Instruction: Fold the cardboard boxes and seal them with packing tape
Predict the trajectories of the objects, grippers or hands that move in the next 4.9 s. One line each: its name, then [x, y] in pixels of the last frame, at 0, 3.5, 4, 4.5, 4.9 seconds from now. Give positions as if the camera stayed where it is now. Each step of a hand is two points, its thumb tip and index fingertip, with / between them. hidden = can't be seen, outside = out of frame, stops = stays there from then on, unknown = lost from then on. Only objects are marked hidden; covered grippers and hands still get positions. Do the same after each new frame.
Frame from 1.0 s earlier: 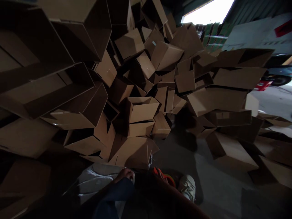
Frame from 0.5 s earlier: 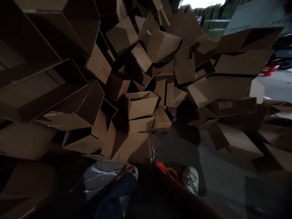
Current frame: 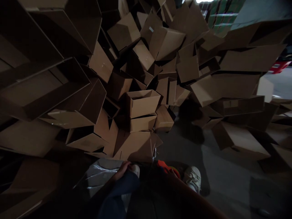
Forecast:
bundle of flattened cardboard boxes: [122, 161] [154, 142] [151, 152] stops
left hand: [133, 161]/[131, 164] [153, 156]/[154, 165] [127, 143]/[128, 141] unknown
right hand: [166, 177]/[157, 174] [170, 141]/[168, 141] [169, 150]/[165, 151] [169, 148]/[168, 145] [169, 146]/[174, 143]

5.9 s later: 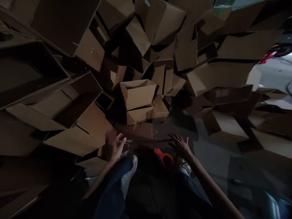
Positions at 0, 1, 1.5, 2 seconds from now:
bundle of flattened cardboard boxes: [148, 142] [150, 146] [135, 167] [125, 157]
left hand: [124, 138]/[122, 134] [126, 137]/[123, 138] [114, 142]/[110, 138] [104, 141]/[102, 139]
right hand: [169, 142]/[166, 135] [172, 149]/[169, 147] unknown

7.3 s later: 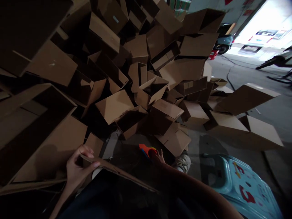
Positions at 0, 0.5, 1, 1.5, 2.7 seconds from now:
orange and blue tape dispenser: hidden [167, 140] [176, 142] stops
bundle of flattened cardboard boxes: [118, 172] [125, 177] [129, 175] [137, 152] [137, 150]
left hand: [98, 156]/[89, 159] [103, 159]/[93, 160] [108, 155]/[98, 158] [111, 136]/[107, 143] [117, 140]/[113, 139]

